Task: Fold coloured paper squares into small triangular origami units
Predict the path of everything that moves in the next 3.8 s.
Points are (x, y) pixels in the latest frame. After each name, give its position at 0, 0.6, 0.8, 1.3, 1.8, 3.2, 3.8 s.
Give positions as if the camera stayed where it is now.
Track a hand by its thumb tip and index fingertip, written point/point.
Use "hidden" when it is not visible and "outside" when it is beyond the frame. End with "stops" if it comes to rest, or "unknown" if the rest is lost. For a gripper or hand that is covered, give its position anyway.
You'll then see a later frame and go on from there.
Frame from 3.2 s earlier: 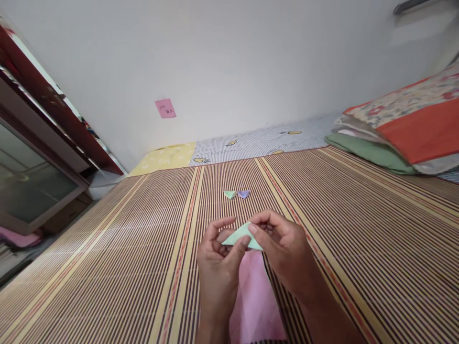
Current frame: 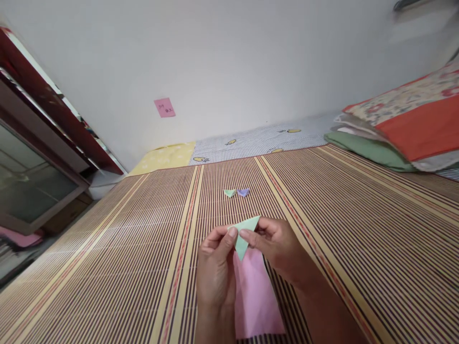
left hand: (238, 227)/(238, 232) (234, 225)/(236, 236) (233, 225)/(233, 234) (230, 227)/(227, 226) (234, 226)/(228, 228) (230, 222)/(235, 219) (241, 227)/(240, 239)
right hand: (242, 230)/(242, 236) (243, 229)/(256, 245) (243, 230)/(259, 246) (244, 231)/(245, 240) (247, 229)/(247, 239) (251, 221)/(242, 220) (245, 221)/(243, 228)

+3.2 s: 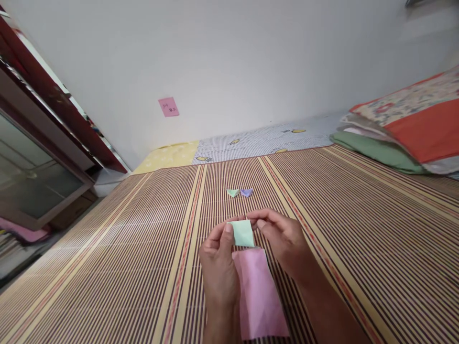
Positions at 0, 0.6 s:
left hand: (234, 222)/(239, 219) (245, 228)/(245, 239)

